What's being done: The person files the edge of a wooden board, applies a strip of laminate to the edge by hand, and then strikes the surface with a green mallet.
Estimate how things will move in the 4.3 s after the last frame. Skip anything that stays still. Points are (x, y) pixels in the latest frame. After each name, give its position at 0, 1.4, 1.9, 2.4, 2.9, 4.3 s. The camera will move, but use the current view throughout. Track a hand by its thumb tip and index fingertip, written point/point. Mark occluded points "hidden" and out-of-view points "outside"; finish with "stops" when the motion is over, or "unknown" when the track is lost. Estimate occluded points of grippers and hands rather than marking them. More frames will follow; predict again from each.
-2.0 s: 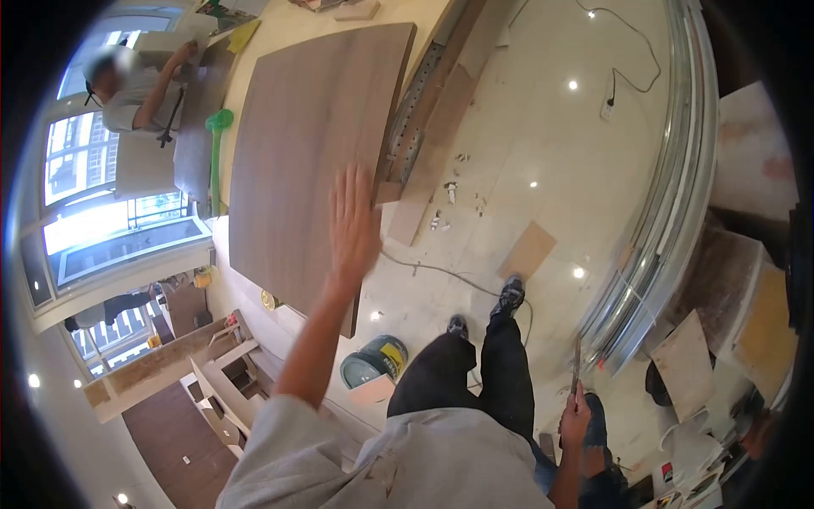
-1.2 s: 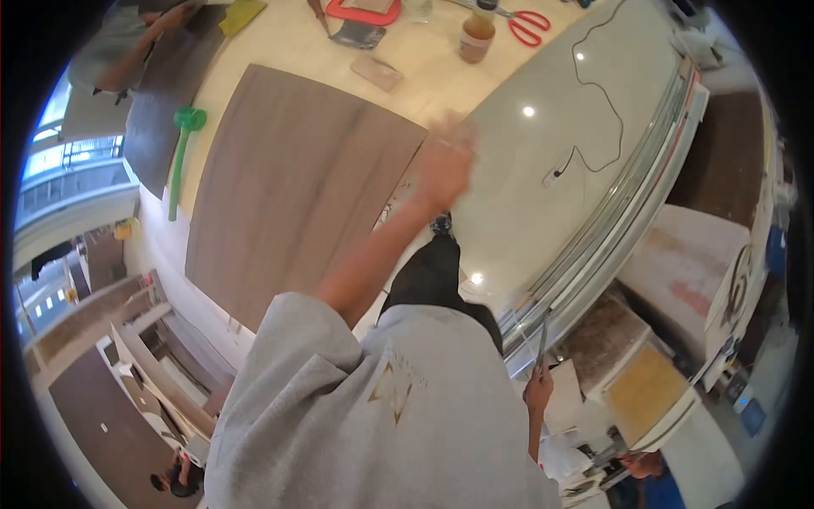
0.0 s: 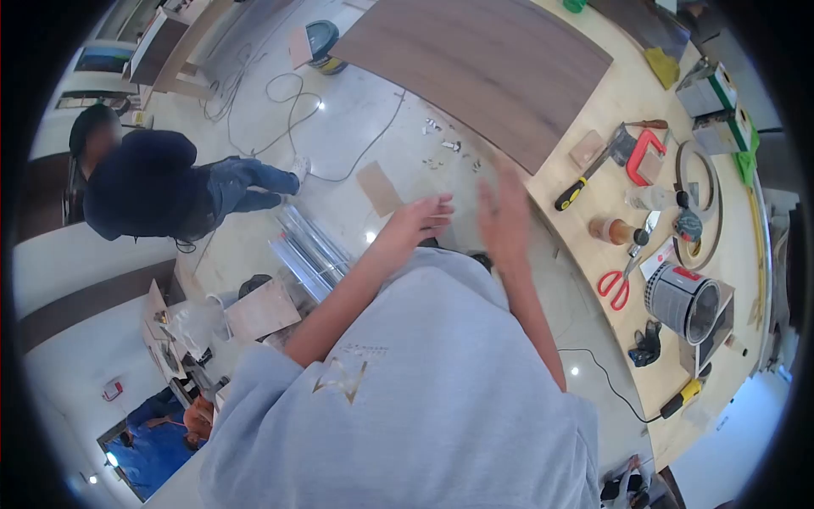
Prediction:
left hand: (433, 197)/(448, 198) (448, 102)/(428, 109) (474, 124)/(454, 123) (438, 234)/(444, 241) (456, 210)/(454, 204) (373, 88)/(395, 98)
right hand: (481, 187)/(496, 159) (535, 147)/(534, 145) (551, 159)/(547, 153) (550, 249)/(550, 251) (582, 209)/(580, 201) (556, 33)/(555, 33)

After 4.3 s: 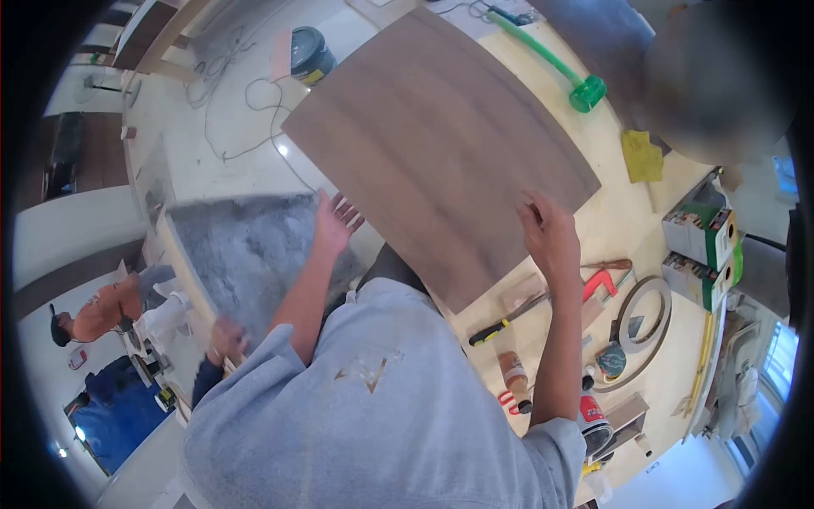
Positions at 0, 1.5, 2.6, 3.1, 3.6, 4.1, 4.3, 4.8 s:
brown wood-grain board: (443, 153) (397, 110) hidden (346, 22) (328, 149) (347, 167) (379, 174) (421, 194)
left hand: (319, 189)/(344, 193) (354, 184)/(367, 191) unknown
right hand: (524, 205)/(526, 196) (428, 26)/(454, 36) unknown

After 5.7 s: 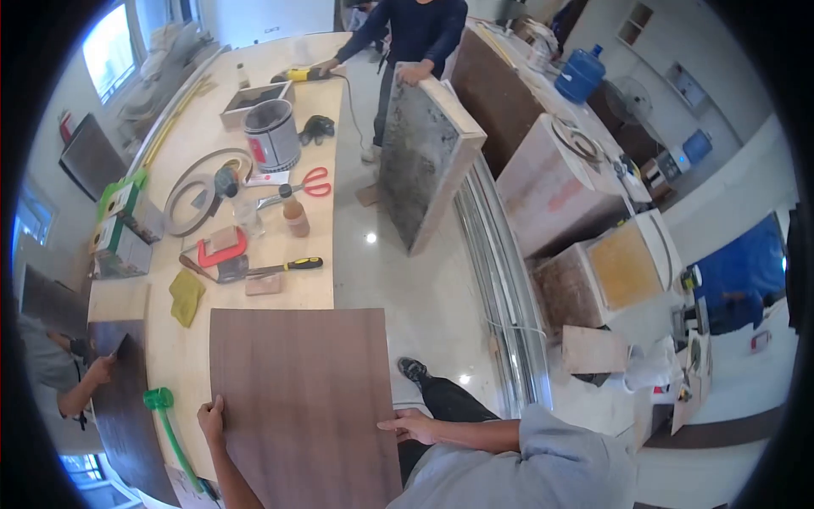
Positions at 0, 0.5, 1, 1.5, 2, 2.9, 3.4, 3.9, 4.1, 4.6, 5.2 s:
brown wood-grain board: (303, 410) (294, 413) (294, 413) (280, 395) stops
left hand: (219, 396)/(220, 407) (214, 393)/(191, 389) (329, 501)/(295, 506) outside outside outside outside outside outside (395, 493)/(375, 470) (395, 463)/(366, 453)
right hand: (380, 424)/(380, 423) (365, 419)/(363, 416) (373, 382)/(374, 379) (366, 325)/(380, 331) (362, 314)/(375, 321) (381, 318)/(384, 323) (377, 410)/(385, 407) (396, 348)/(392, 340) (411, 367)/(402, 365) (391, 456)/(385, 455) (368, 324)/(373, 330)

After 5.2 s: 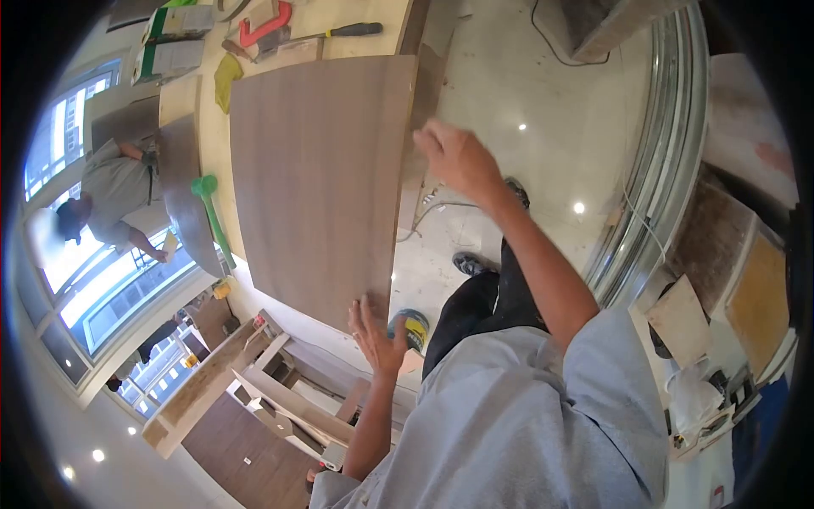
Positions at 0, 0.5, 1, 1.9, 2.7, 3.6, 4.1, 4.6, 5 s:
left hand: (391, 317)/(364, 295) (330, 168)/(300, 158) unknown
right hand: (418, 143)/(429, 151) (413, 86)/(428, 96) (454, 16)/(461, 1) (414, 55)/(424, 45) (413, 109)/(442, 72) (580, 308)/(582, 311) (653, 315)/(653, 312) unknown

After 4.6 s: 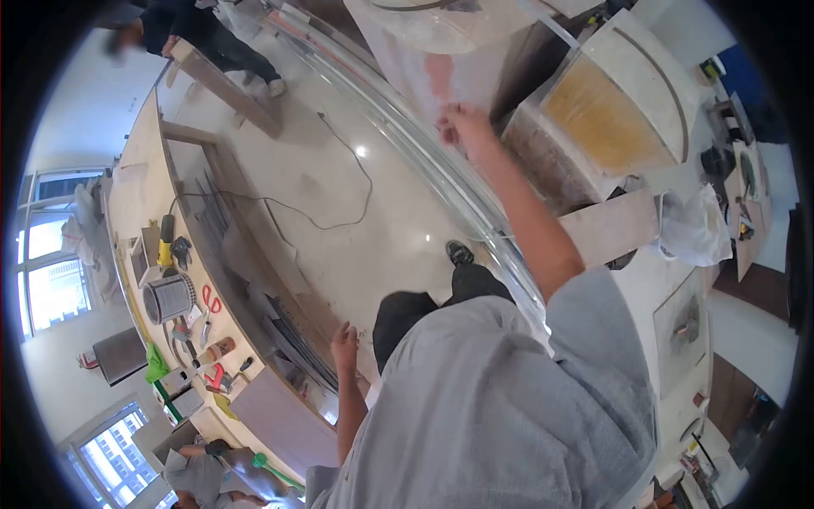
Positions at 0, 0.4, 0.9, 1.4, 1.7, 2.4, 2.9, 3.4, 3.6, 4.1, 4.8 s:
long laminate edge strip: hidden (371, 2) (371, 4) outside (372, 1) (345, 271) (307, 348) (283, 337) (281, 312) (292, 381) (330, 434)
left hand: (354, 329)/(348, 322) (349, 315)/(353, 314) (282, 246)/(286, 245) (170, 78)/(160, 84) (251, 105)/(256, 100) (356, 267)/(361, 251) (294, 350)/(285, 332) (259, 365)/(252, 354) (243, 391)/(235, 379) (308, 469)/(305, 462) (397, 481)/(399, 473)
right hand: (442, 109)/(441, 114) (432, 14)/(433, 20) (437, 4)/(439, 13) outside outside (405, 227)/(409, 230) (360, 276)/(366, 264) (283, 212)/(284, 198) (264, 192)/(259, 178) (262, 243)/(260, 247) (282, 368)/(288, 364)

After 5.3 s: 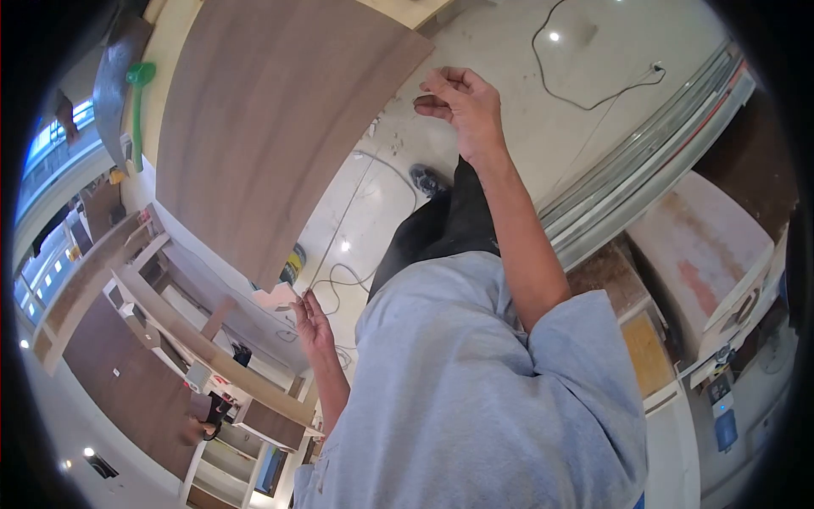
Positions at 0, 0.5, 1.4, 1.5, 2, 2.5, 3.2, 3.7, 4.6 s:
long laminate edge strip: (338, 204) (344, 168) (349, 172) (349, 173) (349, 175) (349, 175) (344, 183) (336, 176) (336, 176)
left hand: (291, 303)/(297, 295) (285, 297)/(291, 290) (289, 293)/(296, 286) (291, 293)/(297, 286) (292, 293)/(298, 285) (294, 293)/(300, 284) (288, 290)/(295, 281) (280, 285)/(285, 273) (276, 282)/(280, 270)
right hand: (430, 71)/(432, 76) (421, 57)/(426, 64) (417, 56)/(422, 62) stops

